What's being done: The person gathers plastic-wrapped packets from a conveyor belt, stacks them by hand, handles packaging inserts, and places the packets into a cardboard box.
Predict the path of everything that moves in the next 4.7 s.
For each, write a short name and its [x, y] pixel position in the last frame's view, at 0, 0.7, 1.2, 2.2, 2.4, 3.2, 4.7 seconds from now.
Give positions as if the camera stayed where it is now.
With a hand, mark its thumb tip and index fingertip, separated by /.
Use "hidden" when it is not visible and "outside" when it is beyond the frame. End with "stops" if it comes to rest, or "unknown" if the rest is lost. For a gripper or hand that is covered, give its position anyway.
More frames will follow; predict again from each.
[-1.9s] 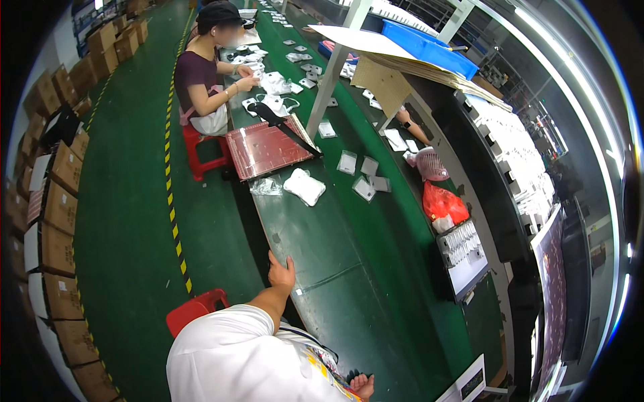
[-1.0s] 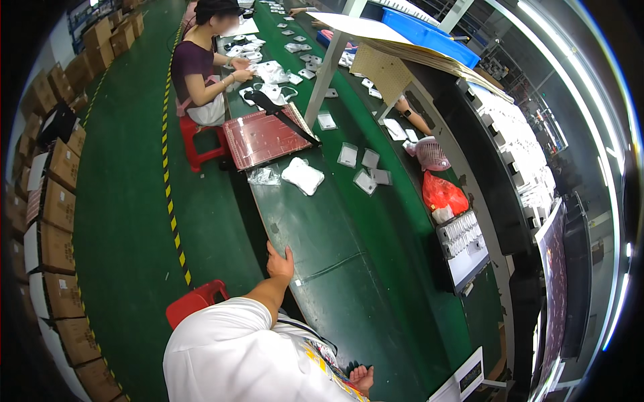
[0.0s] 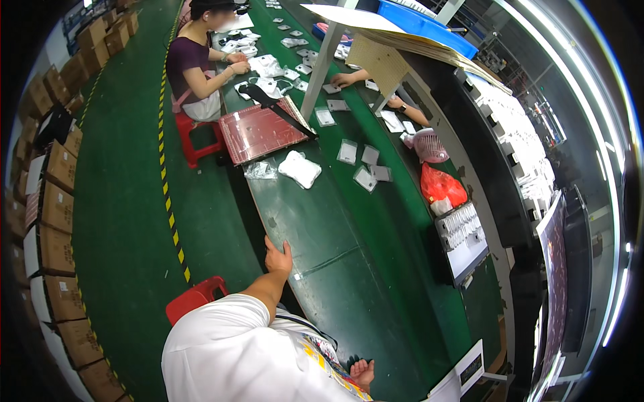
right hand: [375, 361]/[364, 363] [374, 361]/[362, 362] [373, 361]/[362, 362] [373, 362]/[362, 362] [373, 361]/[362, 363] [373, 357]/[362, 359] [381, 196]/[381, 191]

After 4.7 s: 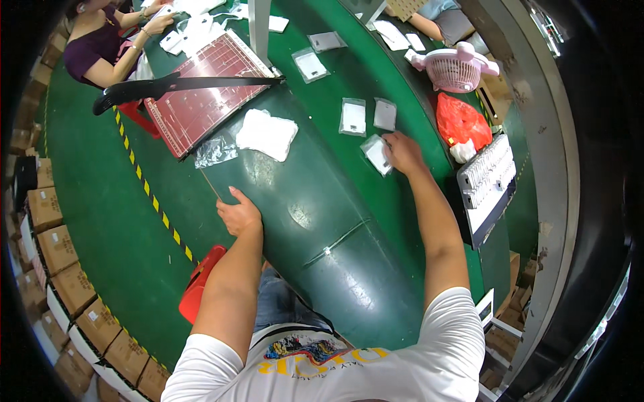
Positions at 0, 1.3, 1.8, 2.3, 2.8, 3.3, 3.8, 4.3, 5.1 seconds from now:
stack of plastic-wrapped white packets: [377, 155] [389, 158] [389, 170] [394, 163] [362, 129] [314, 76] [332, 91] [338, 66] [344, 83]
right hand: [389, 143]/[388, 136] [400, 159]/[414, 139] [388, 182]/[406, 157] [383, 165]/[405, 144] [357, 136]/[387, 118] [322, 90]/[342, 64] [337, 104]/[360, 77] [345, 59]/[380, 61] [351, 101]/[378, 76]

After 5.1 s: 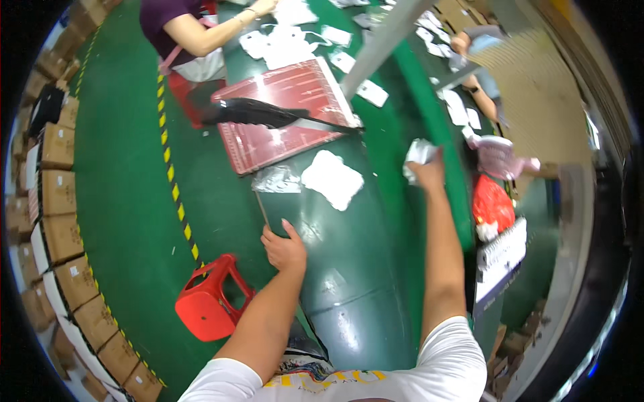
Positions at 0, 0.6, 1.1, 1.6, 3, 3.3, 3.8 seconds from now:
stack of plastic-wrapped white packets: [419, 160] [365, 349] [343, 357] [373, 374] [380, 383] outside [299, 392]
left hand: [280, 223]/[262, 229] [358, 297]/[349, 278] [343, 361]/[355, 347] [364, 378]/[388, 367] [367, 385]/[391, 380] outside/[374, 395] [335, 375]/[350, 367]
right hand: [403, 165]/[431, 146] [351, 357]/[389, 338] [338, 364]/[366, 357] [382, 382]/[383, 370] [371, 388]/[381, 386] outside [300, 389]/[289, 391]

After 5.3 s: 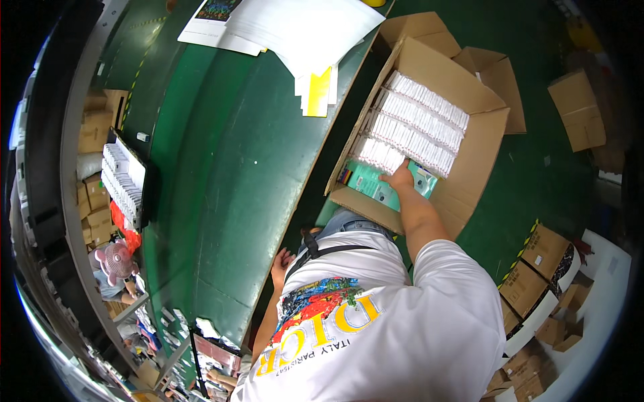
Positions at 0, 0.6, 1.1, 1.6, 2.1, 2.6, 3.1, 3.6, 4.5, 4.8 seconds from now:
left hand: [294, 256]/[284, 249] [294, 259]/[284, 250] [289, 259]/[284, 250] [290, 257]/[284, 249] [295, 258]/[286, 250] [294, 257]/[286, 249] [297, 255]/[289, 247] [300, 252]/[292, 244] [304, 239]/[299, 240] [299, 256]/[298, 256]
right hand: [381, 178]/[410, 161] [392, 187]/[405, 173] [392, 179]/[404, 170] [392, 184]/[408, 171] [392, 160]/[401, 164] [399, 157]/[393, 166] [405, 157]/[398, 169] [414, 161]/[412, 175] [300, 117]/[298, 107] [271, 222]/[262, 211]

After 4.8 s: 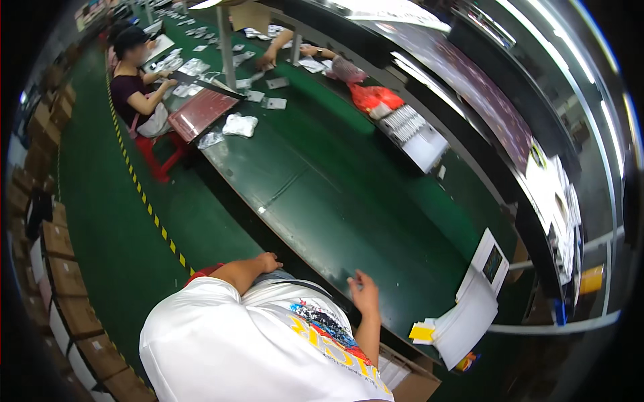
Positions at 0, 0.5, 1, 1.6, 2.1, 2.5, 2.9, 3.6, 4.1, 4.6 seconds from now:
left hand: [282, 266]/[276, 259] [251, 255]/[244, 255] [252, 243]/[244, 242] [256, 247]/[253, 247] [300, 206]/[321, 202] [150, 137]/[296, 122] [160, 140]/[290, 152] [176, 159]/[291, 166] [288, 215]/[291, 197] [262, 203]/[260, 182]
right hand: [351, 280]/[359, 273] [338, 263]/[346, 259] [344, 254]/[356, 253] [362, 272]/[384, 279] unknown

